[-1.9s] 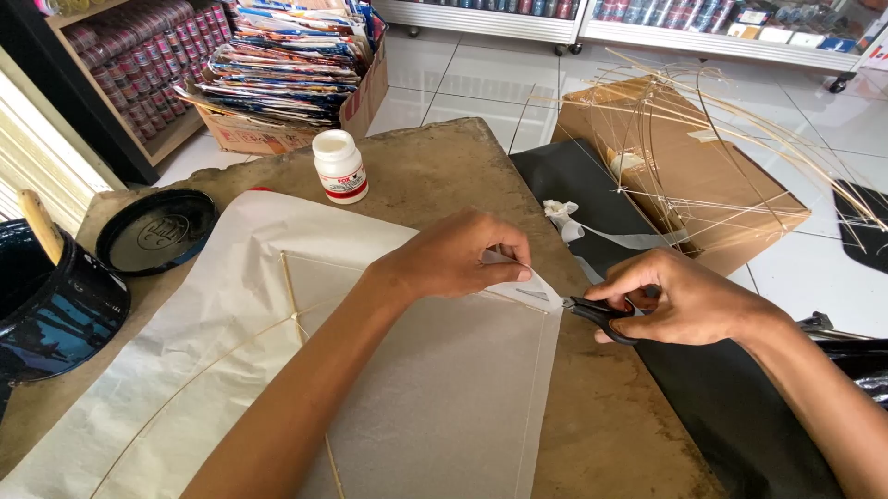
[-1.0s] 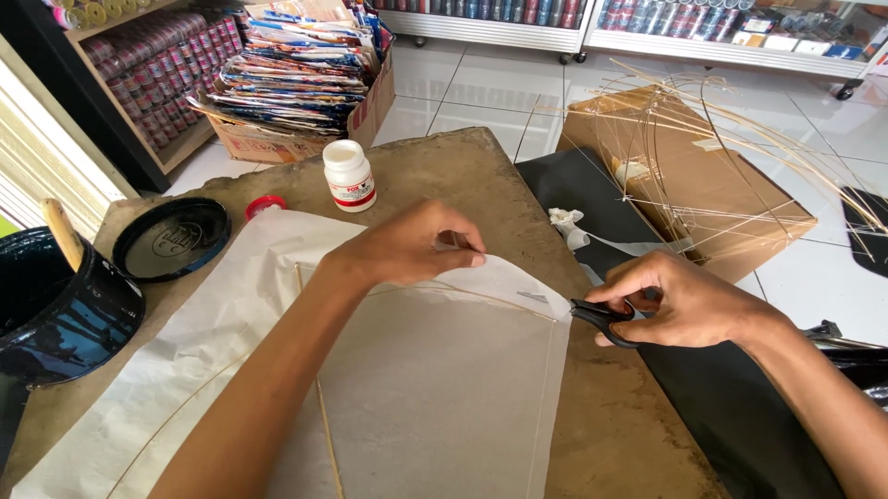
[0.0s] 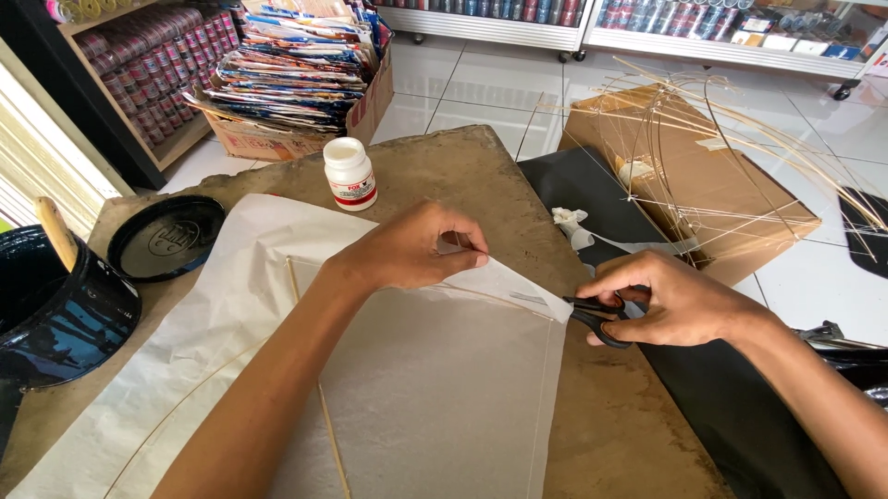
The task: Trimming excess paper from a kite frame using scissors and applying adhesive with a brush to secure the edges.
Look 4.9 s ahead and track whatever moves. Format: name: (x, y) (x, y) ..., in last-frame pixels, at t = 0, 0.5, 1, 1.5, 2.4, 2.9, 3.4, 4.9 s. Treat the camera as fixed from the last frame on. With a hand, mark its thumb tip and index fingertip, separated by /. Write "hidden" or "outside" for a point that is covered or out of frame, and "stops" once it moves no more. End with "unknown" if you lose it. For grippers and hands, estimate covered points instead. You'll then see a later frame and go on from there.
black-handled scissors: (583, 309) (575, 311) (561, 304) (559, 301) (547, 300) stops
left hand: (482, 260)/(484, 269) (482, 260)/(484, 268) (478, 258)/(487, 266) (475, 257)/(487, 266) (477, 259)/(489, 267) (478, 259)/(488, 269) (481, 259)/(490, 267) (418, 242)/(422, 245)
right hand: (596, 333)/(568, 305) (592, 337)/(564, 308) (576, 334)/(547, 294) (586, 323)/(552, 296) (571, 326)/(544, 294) (577, 320)/(542, 296) (565, 321)/(536, 293) (557, 318)/(523, 302)

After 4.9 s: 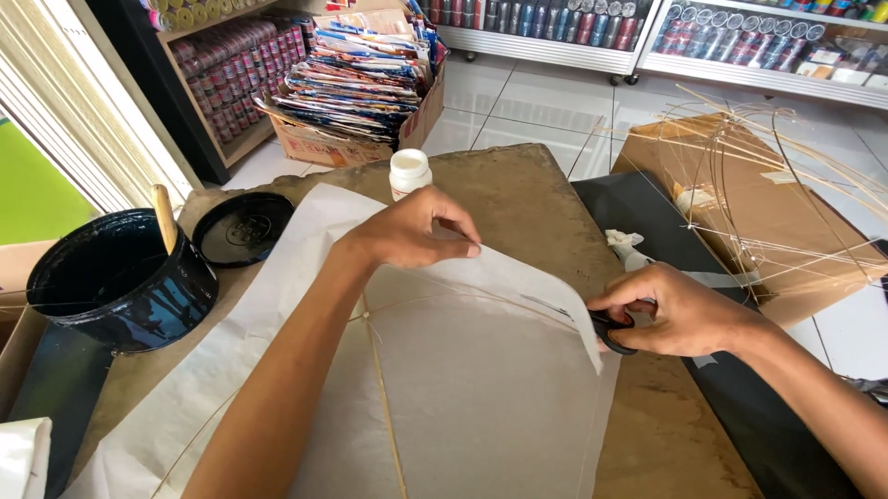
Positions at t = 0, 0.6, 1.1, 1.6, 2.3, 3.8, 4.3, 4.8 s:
black-handled scissors: (594, 320) (582, 317) (578, 319) (572, 315) (564, 310) (547, 307) stops
right hand: (606, 338)/(572, 319) (600, 335)/(584, 331) (591, 341)/(596, 341) (588, 337)/(564, 326) (573, 341)/(552, 322) (562, 333)/(548, 316) (561, 333)/(556, 323) (550, 332)/(547, 320)

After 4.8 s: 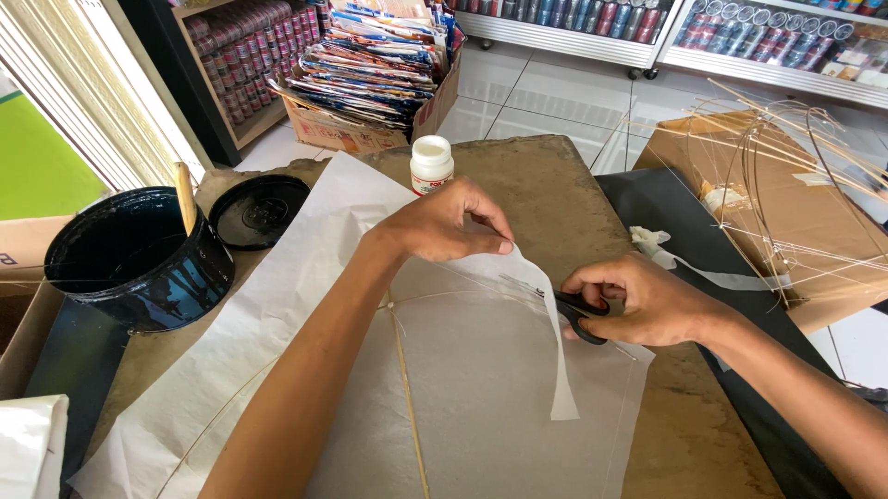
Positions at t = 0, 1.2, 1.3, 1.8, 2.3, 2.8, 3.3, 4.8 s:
black-handled scissors: (563, 302) (565, 311) (566, 311) (558, 309) (558, 309) (555, 309) (553, 307) (541, 305)
white paper kite with bamboo frame: (401, 360) (416, 366) stops
left hand: (511, 252)/(520, 249) (479, 247)/(488, 245) (479, 242)/(490, 243) (478, 242)/(491, 243) (481, 243)/(493, 244) (482, 246)/(494, 245) stops
right hand: (573, 329)/(569, 317) (585, 336)/(584, 326) (584, 338)/(587, 328) (580, 339)/(574, 324) (579, 335)/(574, 324) (568, 337)/(569, 323) (568, 338)/(562, 318) (558, 334)/(549, 319)

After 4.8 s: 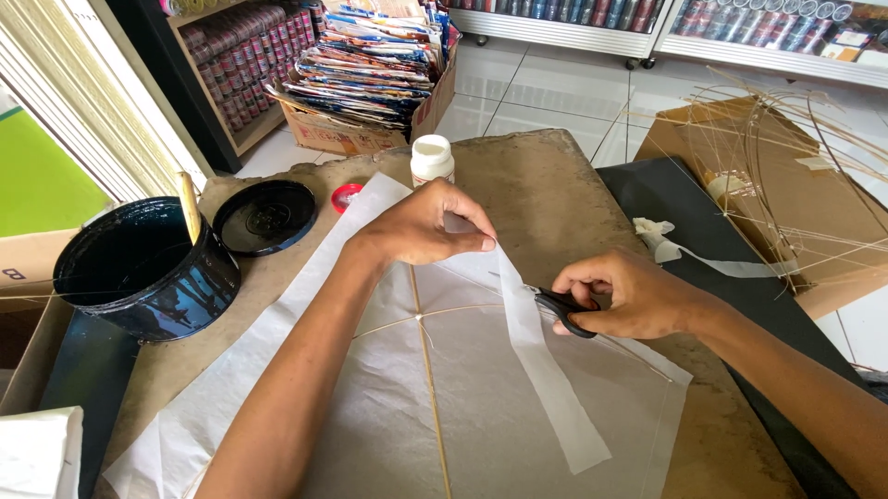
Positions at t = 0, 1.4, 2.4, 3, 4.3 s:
black-handled scissors: (548, 301) (535, 294) (531, 293) (551, 300) (526, 286)
white paper kite with bamboo frame: (429, 370) (431, 373) (432, 372) (453, 375) (463, 374)
left hand: (492, 247)/(502, 245) (501, 251)/(509, 247) (503, 251)/(511, 249) (448, 231)/(476, 221) (456, 219)/(462, 216)
right hand: (566, 329)/(556, 315) (549, 329)/(546, 312) (537, 322)/(531, 307) (565, 320)/(554, 316) (538, 324)/(563, 312)

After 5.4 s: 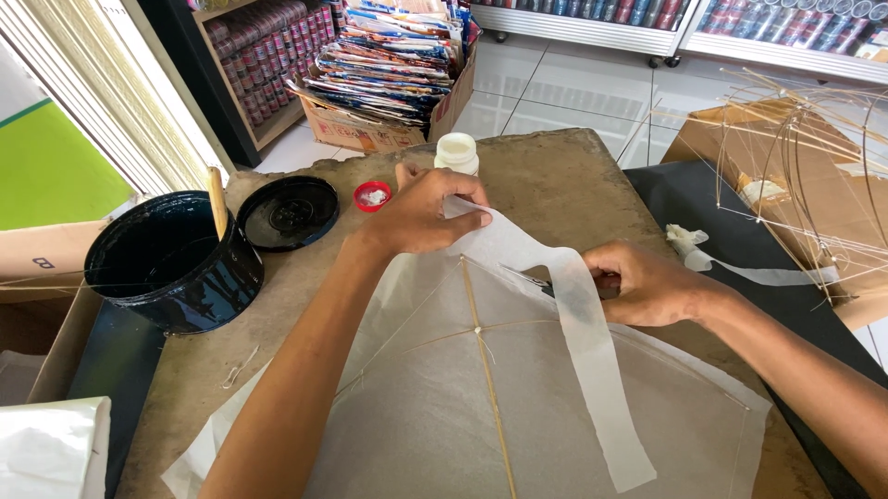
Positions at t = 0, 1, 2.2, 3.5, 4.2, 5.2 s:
black-handled scissors: (545, 287) (541, 286) (535, 282) (525, 277) (525, 276) (514, 270)
right hand: (564, 326)/(572, 310) (564, 317)/(577, 309) (552, 311)/(572, 306) (537, 309)/(552, 299) (542, 312)/(554, 299) (527, 300)/(530, 286)

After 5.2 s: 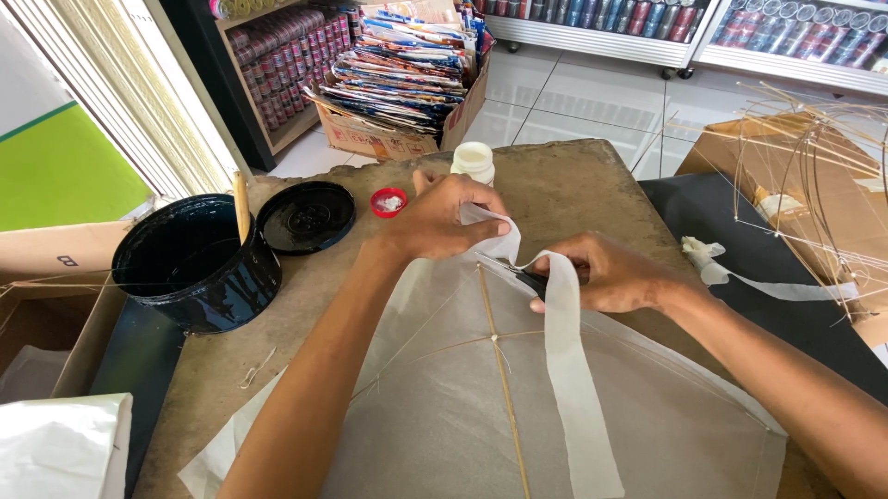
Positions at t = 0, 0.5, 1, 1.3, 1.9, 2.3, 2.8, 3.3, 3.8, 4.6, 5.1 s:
black-handled scissors: (529, 279) (526, 278) (538, 280) (534, 279) (533, 277) (527, 274) (526, 272) (520, 271) (506, 273) stops
left hand: (503, 229)/(507, 230) (501, 231)/(506, 232) (503, 230)/(507, 229) (503, 231)/(508, 231) (502, 230)/(507, 231) (501, 230)/(509, 233) (503, 229)/(510, 229) (497, 228)/(505, 224) (447, 218)/(466, 204) (462, 216)/(476, 211) (456, 205)/(472, 193)
right hand: (542, 309)/(544, 295) (537, 302)/(541, 294) (546, 297)/(539, 295) (539, 297)/(532, 294) (541, 296)/(533, 293) (529, 292)/(523, 287) (531, 291)/(524, 289) (525, 290)/(514, 283) (531, 300)/(521, 289) (533, 298)/(548, 293) (523, 297)/(531, 292)

